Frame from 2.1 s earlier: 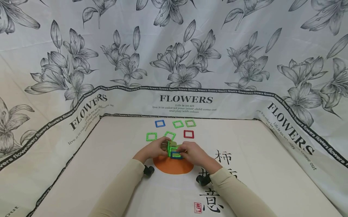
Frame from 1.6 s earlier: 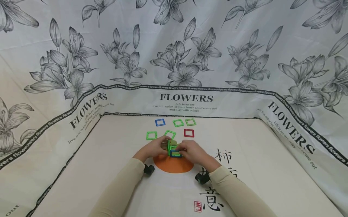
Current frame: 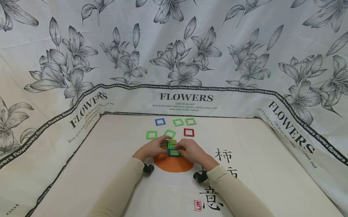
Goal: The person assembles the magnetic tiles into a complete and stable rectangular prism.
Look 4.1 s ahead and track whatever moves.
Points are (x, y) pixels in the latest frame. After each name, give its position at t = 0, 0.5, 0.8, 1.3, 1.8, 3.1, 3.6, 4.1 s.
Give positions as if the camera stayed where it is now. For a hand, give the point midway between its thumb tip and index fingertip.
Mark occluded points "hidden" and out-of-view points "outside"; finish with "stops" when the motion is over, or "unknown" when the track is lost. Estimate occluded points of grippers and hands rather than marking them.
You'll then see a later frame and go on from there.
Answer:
right hand: (181, 150) (181, 150) (181, 150) (181, 150) (182, 150) (189, 138) (190, 136) (191, 135)

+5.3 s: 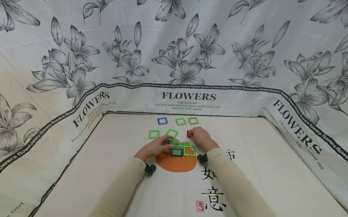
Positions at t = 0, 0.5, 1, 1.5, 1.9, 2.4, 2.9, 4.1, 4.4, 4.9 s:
red square magnetic tile: (190, 134) (191, 134) (192, 135) (194, 135) (194, 137) (194, 139) (195, 144) (192, 152) stops
right hand: (195, 137) (195, 135) (197, 134) (200, 135) (200, 135) (200, 138) (200, 142) (197, 150) stops

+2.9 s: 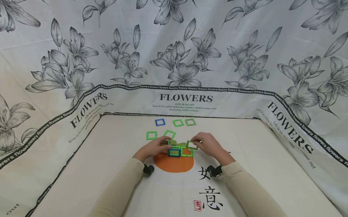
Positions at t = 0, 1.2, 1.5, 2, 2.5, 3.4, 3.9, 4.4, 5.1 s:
red square magnetic tile: (192, 145) (189, 153) (189, 153) (187, 153) (187, 153) (186, 153) (187, 153) (186, 154) (184, 157)
right hand: (197, 143) (194, 151) (194, 152) (193, 152) (192, 151) (191, 151) (191, 151) (191, 152) (188, 154)

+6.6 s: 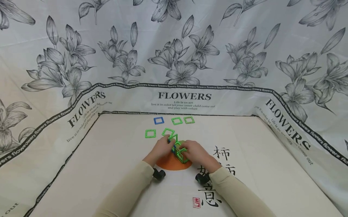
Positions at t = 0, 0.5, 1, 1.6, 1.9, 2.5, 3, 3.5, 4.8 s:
blue square magnetic tile: (172, 146) (172, 145) hidden hidden hidden (169, 133) (168, 133) hidden hidden
red square magnetic tile: (180, 156) (179, 155) (175, 154) (175, 145) (174, 144) stops
right hand: (186, 151) (185, 152) (183, 150) (180, 148) (180, 146) (182, 131) (183, 131) (182, 130) (195, 123)

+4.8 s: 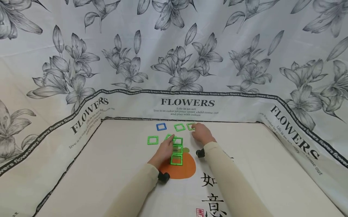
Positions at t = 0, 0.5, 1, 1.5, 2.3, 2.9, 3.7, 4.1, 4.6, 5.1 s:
green and red square magnetic tile: (191, 127) (191, 126) (191, 127) (192, 132) (193, 134) (191, 135) (192, 140) (192, 141) (191, 143) (188, 144)
right hand: (198, 130) (197, 130) (197, 131) (197, 134) (199, 138) (195, 135) (194, 140) stops

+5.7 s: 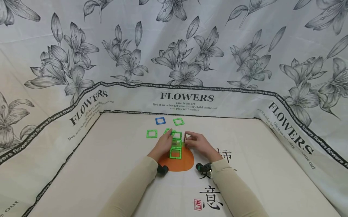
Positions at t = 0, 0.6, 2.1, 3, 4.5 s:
right hand: (190, 136) (188, 136) (187, 136) (188, 136) (187, 122)

